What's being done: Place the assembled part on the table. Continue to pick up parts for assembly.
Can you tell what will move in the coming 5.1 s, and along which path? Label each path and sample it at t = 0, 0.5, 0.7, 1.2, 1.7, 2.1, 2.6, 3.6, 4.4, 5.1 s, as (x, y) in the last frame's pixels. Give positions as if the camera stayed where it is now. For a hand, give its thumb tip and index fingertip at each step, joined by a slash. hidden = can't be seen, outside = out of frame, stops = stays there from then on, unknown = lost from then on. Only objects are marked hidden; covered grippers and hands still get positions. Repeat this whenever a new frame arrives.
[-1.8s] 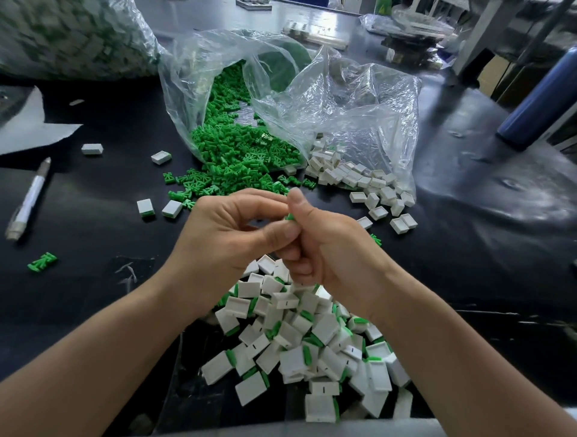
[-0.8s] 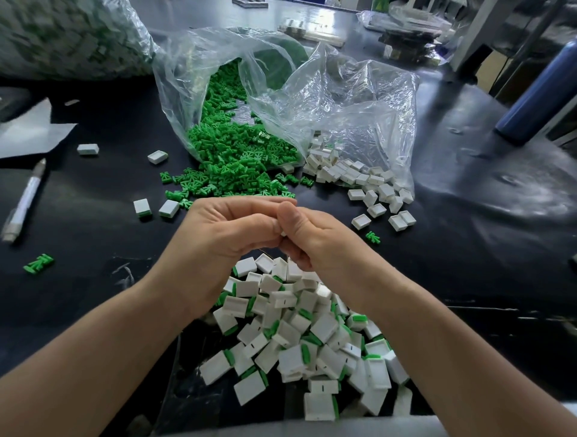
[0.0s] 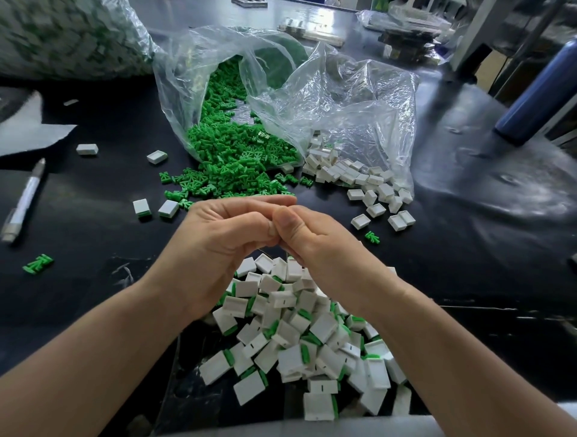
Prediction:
white plastic housing with green insert: (287, 226) (290, 222) (289, 221) (304, 279) stops
white plastic housing: (360, 221) (358, 222) (357, 223) (356, 223) (323, 222) (278, 221) (270, 217) (275, 223) stops
green plastic clip: hidden hidden hidden hidden hidden hidden hidden (302, 213) (291, 213) (285, 221)
left hand: (274, 234)/(300, 225) (293, 228)/(310, 215) (303, 263)/(302, 219) (272, 207)/(290, 215) (278, 217)/(294, 215) (293, 233)/(294, 206) (278, 220)/(277, 215) (286, 229)/(283, 219) (277, 222)/(285, 203) (279, 231)/(280, 217)
right hand: (269, 204)/(247, 216) (298, 179)/(282, 257) (317, 178)/(315, 215) (351, 213)/(354, 211) (344, 209)/(347, 204) (277, 212)/(289, 206) (288, 204)/(292, 176) (296, 217)/(290, 199) (289, 209)/(284, 205) (286, 218)/(280, 215)

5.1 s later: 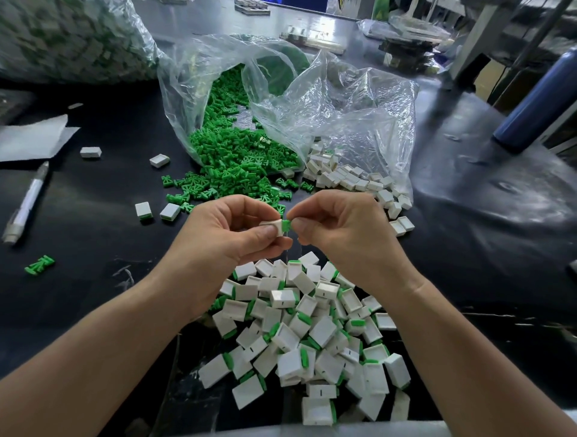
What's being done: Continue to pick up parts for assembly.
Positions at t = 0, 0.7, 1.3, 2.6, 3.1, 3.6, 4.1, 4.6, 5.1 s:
white plastic housing: (272, 228) (277, 231) (276, 223) (287, 218) (291, 223) (286, 228) (285, 231) (284, 233) (284, 236)
green plastic clip: (286, 225) (286, 229) (283, 221) (294, 215) (290, 217) (286, 220) hidden hidden hidden
left hand: (280, 236)/(281, 221) (283, 238)/(283, 225) (282, 229)/(289, 229) (298, 232)/(308, 225) (303, 227)/(309, 226) (280, 229)/(302, 222) (284, 235)/(307, 230) (289, 243)/(302, 226) (293, 233)/(308, 228)
right hand: (287, 222)/(281, 219) (283, 225)/(280, 224) (283, 212)/(294, 241) (300, 189)/(269, 246) (289, 195)/(260, 254) (287, 198)/(271, 247) (275, 204)/(252, 224) (273, 205)/(252, 223) (281, 193)/(266, 254)

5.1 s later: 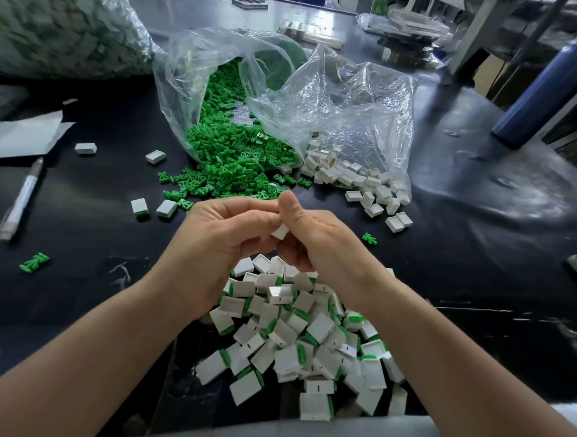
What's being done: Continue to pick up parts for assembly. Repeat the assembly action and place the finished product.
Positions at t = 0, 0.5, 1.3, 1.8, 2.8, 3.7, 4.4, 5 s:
white plastic housing: (374, 210) (354, 208) (332, 205) (277, 222) (273, 223) (274, 226) (278, 234) (283, 215)
green plastic clip: hidden (298, 213) (298, 213) (296, 214) (293, 215) (281, 223) (283, 233) (291, 212)
left hand: (290, 229)/(305, 224) (298, 234)/(306, 232) (278, 220)/(284, 209) (294, 228)/(289, 221) (281, 228)/(285, 220) (283, 229)/(288, 222) (289, 243)/(292, 241) (288, 227)/(297, 225)
right hand: (277, 188)/(263, 250) (350, 187)/(354, 189) (323, 195)/(335, 192) (287, 207)/(289, 214) (296, 204)/(292, 194) (281, 215)/(281, 228) (281, 225)/(303, 243) (304, 184)/(293, 233)

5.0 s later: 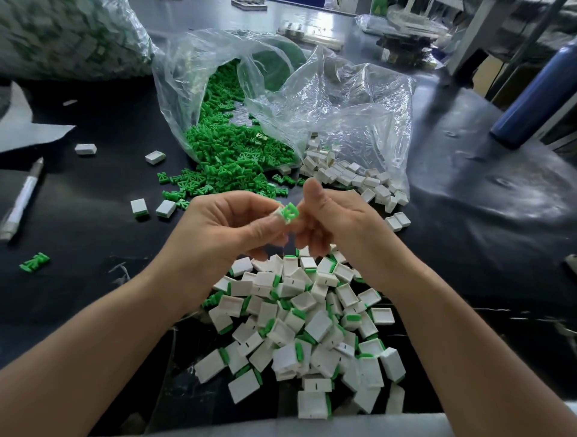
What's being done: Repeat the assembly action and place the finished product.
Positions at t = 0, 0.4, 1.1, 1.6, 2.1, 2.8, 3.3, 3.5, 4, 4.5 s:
white plastic housing: (281, 214) (283, 218) (286, 217) (280, 231) hidden hidden hidden hidden hidden hidden
green plastic clip: (289, 212) (290, 215) (291, 213) (280, 220) hidden hidden hidden hidden hidden hidden
white plastic housing: (402, 219) (402, 219) (402, 219) (402, 219) (402, 219) (378, 217) (369, 217) (330, 214) (275, 223) (242, 194)
white plastic housing: (393, 223) (393, 223) (393, 223) (393, 223) (393, 223) (367, 218) (355, 216) (316, 222) stops
left hand: (286, 226)/(295, 224) (298, 232)/(302, 227) (296, 227)/(300, 221) (278, 224)/(299, 224) (275, 230)/(302, 224) (303, 246)/(314, 236) (266, 206)/(274, 203) (266, 211)/(274, 206) (278, 219)/(279, 209) (245, 201)/(246, 184)
right hand: (302, 184)/(292, 233) (293, 186)/(265, 248) (286, 184)/(268, 243) (278, 197)/(267, 257) (266, 202)/(249, 228) (351, 197)/(359, 192) (356, 218)/(354, 212) (327, 215)/(324, 202) (272, 210)/(274, 218) (257, 211)/(250, 178)

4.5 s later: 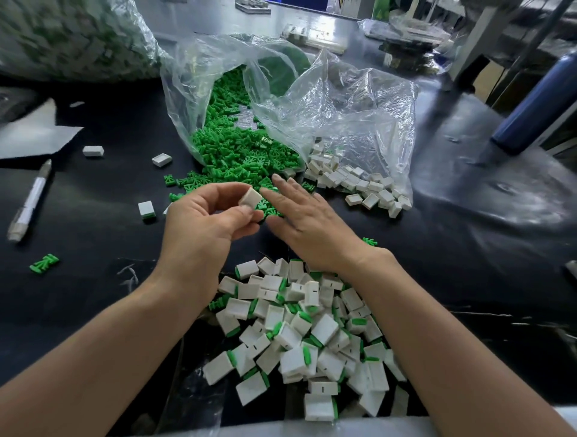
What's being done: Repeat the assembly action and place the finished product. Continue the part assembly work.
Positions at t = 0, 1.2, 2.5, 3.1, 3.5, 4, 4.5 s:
white plastic housing: (251, 199) (276, 220) (283, 235) (289, 221) (290, 226) (291, 228) (289, 237)
green plastic clip: hidden (312, 209) (290, 234) (299, 217) (294, 223) (292, 220) hidden
left hand: (252, 205)/(254, 188) (283, 225)/(286, 214) (293, 239)/(294, 235) (294, 231)/(302, 220) (299, 235)/(312, 223) (290, 228)/(308, 220) (301, 242)/(310, 223)
right hand: (263, 214)/(256, 182) (310, 205)/(308, 196) (290, 228)/(302, 244) (312, 189)/(287, 237) (295, 199)/(281, 259) (293, 200)/(279, 251) (281, 205)/(267, 241)

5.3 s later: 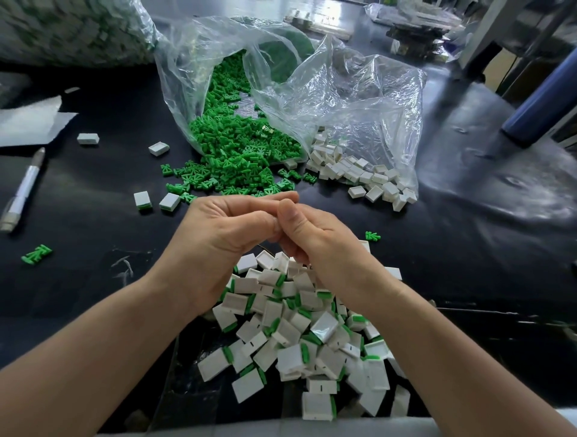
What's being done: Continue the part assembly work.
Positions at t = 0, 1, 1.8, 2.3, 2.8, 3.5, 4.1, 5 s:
white plastic housing: (364, 246) (321, 219) (289, 227) (278, 212) (281, 216) (283, 219) (283, 222) (289, 211)
green plastic clip: hidden (299, 229) (299, 228) (299, 227) (307, 231) (292, 216) (289, 220) (298, 208)
left hand: (290, 237)/(305, 220) (289, 230)/(300, 207) (304, 242)/(308, 214) (280, 218)/(279, 211) (285, 228)/(283, 217) (286, 224)/(286, 219) (289, 228)/(291, 223) (292, 222)/(304, 211)
right hand: (277, 199)/(256, 231) (315, 211)/(311, 199) (285, 213)/(288, 216) (292, 224)/(286, 217) (293, 229)/(295, 224) (292, 213)/(284, 213) (288, 214)/(297, 233) (318, 177)/(290, 225)

